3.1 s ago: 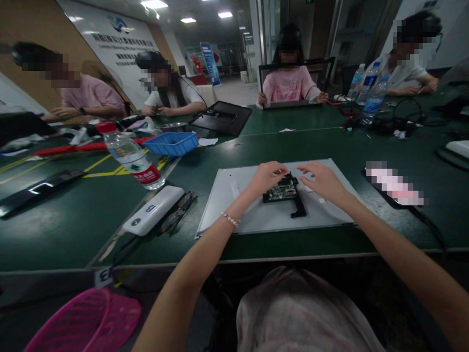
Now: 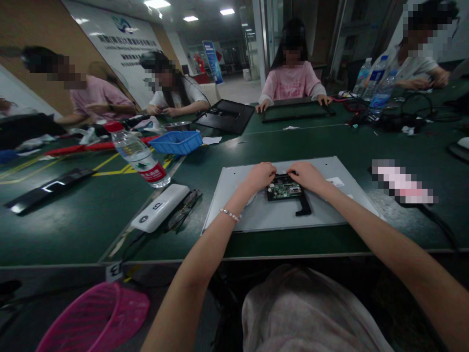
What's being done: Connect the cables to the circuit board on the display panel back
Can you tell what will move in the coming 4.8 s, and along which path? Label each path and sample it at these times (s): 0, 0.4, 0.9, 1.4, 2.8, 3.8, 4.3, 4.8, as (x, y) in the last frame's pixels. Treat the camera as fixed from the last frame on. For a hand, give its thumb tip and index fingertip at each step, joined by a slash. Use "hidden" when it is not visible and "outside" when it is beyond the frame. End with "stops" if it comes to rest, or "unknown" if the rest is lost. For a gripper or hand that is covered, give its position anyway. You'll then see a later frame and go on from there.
white tape strip: (239, 186) (239, 186) (239, 186) (239, 186) (239, 186) (239, 186) (241, 190) (256, 191)
white tape strip: (336, 182) (336, 182) (336, 182) (336, 182) (305, 183) stops
left hand: (273, 175)/(276, 176) (269, 174)/(265, 175) (270, 174)/(265, 176) (270, 174)/(265, 176) (280, 166)/(283, 165) (299, 184)/(304, 184) (245, 181)/(244, 180) (250, 180)/(251, 182)
right hand: (290, 174)/(286, 175) (290, 173)/(286, 175) (290, 173)/(285, 174) (306, 171)/(302, 170) (310, 182)/(305, 182) (307, 189)/(305, 189) (308, 178)/(306, 177) (306, 179)/(301, 178)

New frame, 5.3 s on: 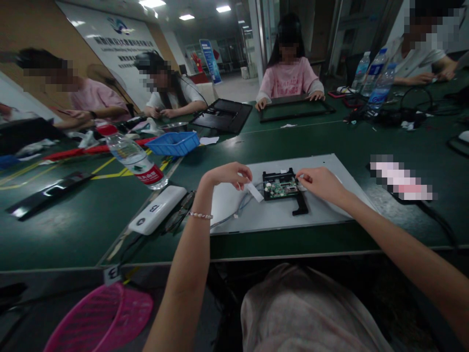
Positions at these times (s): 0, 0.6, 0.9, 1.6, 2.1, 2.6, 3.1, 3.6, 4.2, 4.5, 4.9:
white tape strip: (254, 192) (255, 194) (256, 195) (255, 195) (250, 188) (251, 189) (255, 196) (256, 197) (251, 192) (249, 191) (243, 185)
white tape strip: (301, 186) (302, 185) (302, 185) (302, 184) (302, 182) (301, 183) (302, 184) (302, 185) (302, 186) (303, 187) (320, 184)
left hand: (250, 184)/(251, 183) (253, 191)/(250, 189) (254, 195)/(250, 191) (256, 196)/(250, 190) (251, 187)/(248, 190) (249, 190)/(250, 190) (254, 194)/(250, 193) (257, 195)/(250, 192) (252, 182)/(255, 179) (246, 181)/(252, 182) (243, 172)/(244, 170)
right hand: (301, 180)/(296, 179) (302, 179)/(297, 178) (303, 178)/(298, 177) (304, 177)/(300, 175) (305, 178)/(300, 176) (304, 179)/(300, 178) (304, 179)/(300, 179) (307, 176)/(303, 175) (306, 185)/(300, 183) (305, 188)/(301, 186) (315, 173)/(313, 170)

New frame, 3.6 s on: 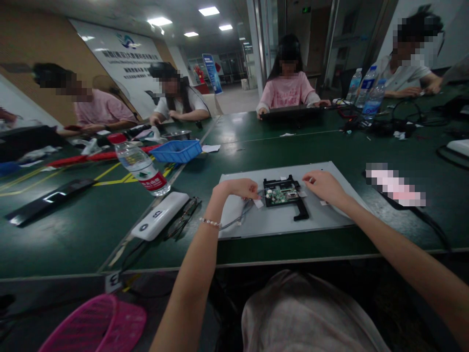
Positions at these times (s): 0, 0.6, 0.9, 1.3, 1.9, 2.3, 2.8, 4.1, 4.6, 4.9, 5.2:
white tape strip: (258, 202) (254, 197) (252, 197) (246, 191) hidden hidden hidden hidden hidden hidden hidden
white tape strip: (303, 191) (303, 192) (304, 193) (320, 190) (332, 185) stops
left hand: (259, 201)/(252, 198) (254, 188)/(257, 185) (248, 187)/(254, 188) (245, 178)/(246, 177) (266, 180)/(268, 183) stops
right hand: (307, 182)/(303, 182) (306, 191)/(300, 189) (305, 194)/(302, 192) (314, 179)/(313, 177) (284, 178)/(281, 180) (308, 172)/(302, 172) (306, 173)/(302, 171) (289, 179)/(286, 182) stops

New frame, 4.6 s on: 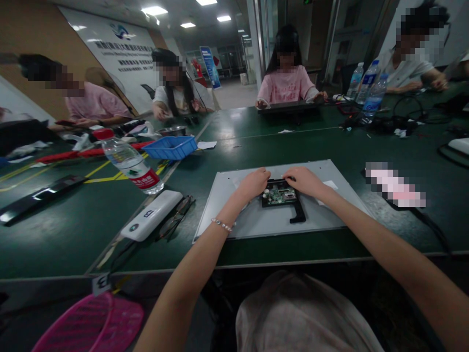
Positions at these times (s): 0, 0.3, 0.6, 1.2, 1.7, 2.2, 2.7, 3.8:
left hand: (265, 178)/(268, 181) (266, 178)/(268, 181) (266, 178)/(268, 180) (258, 170)/(257, 173) (243, 188)/(247, 183) (238, 182)/(243, 176) (245, 186)/(249, 182) (247, 195)/(254, 188)
right hand: (286, 179)/(282, 181) (287, 179)/(282, 180) (287, 179)/(282, 179) (288, 177)/(280, 170) (300, 171)/(294, 168) (299, 172)/(293, 170) (297, 172)/(291, 171) (267, 202)/(255, 199)

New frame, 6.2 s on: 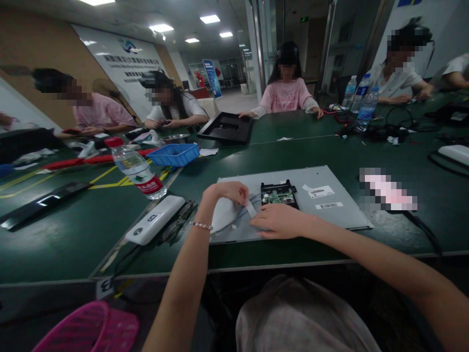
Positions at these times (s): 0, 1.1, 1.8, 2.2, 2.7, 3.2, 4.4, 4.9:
white tape strip: (250, 208) (244, 198) (244, 198) (244, 198) (244, 198) (244, 198) (250, 206) (239, 197)
white tape strip: (308, 189) (311, 193) (304, 198) (300, 198) (300, 198) (300, 199) (313, 194) (313, 194)
left hand: (245, 206)/(244, 202) (288, 197)/(296, 193) (291, 198)/(298, 197) (290, 198)/(298, 196) (293, 204)/(299, 203) (292, 205)/(299, 204) (246, 197)/(247, 191) (238, 188)/(241, 189)
right hand: (259, 237)/(251, 228) (312, 190)/(308, 189) (306, 197)/(303, 199) (302, 196)/(297, 195) (301, 197)/(295, 195) (302, 200)/(297, 196) (288, 183)/(284, 178) (284, 178)/(281, 181)

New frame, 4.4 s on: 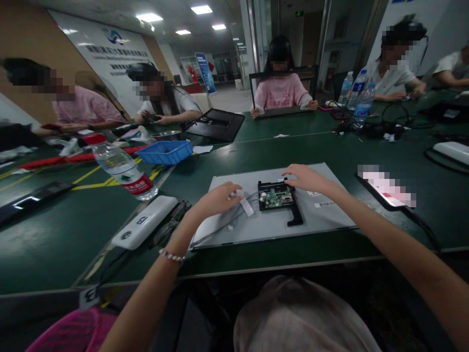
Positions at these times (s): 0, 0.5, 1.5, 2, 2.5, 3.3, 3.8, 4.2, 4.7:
white tape strip: (246, 206) (235, 196) (231, 190) stops
left hand: (242, 197)/(243, 191) (233, 187)/(237, 188) (265, 181)/(267, 179) (265, 182)/(268, 179) (266, 182)/(268, 180) (265, 182)/(268, 181) stops
right hand: (286, 182)/(281, 177) (281, 176)/(278, 179) (278, 180)/(276, 180) (276, 182)/(275, 183) (279, 184)/(276, 185) (293, 173)/(284, 170) (294, 177)/(285, 174) (288, 177)/(287, 178) (286, 174)/(282, 173)

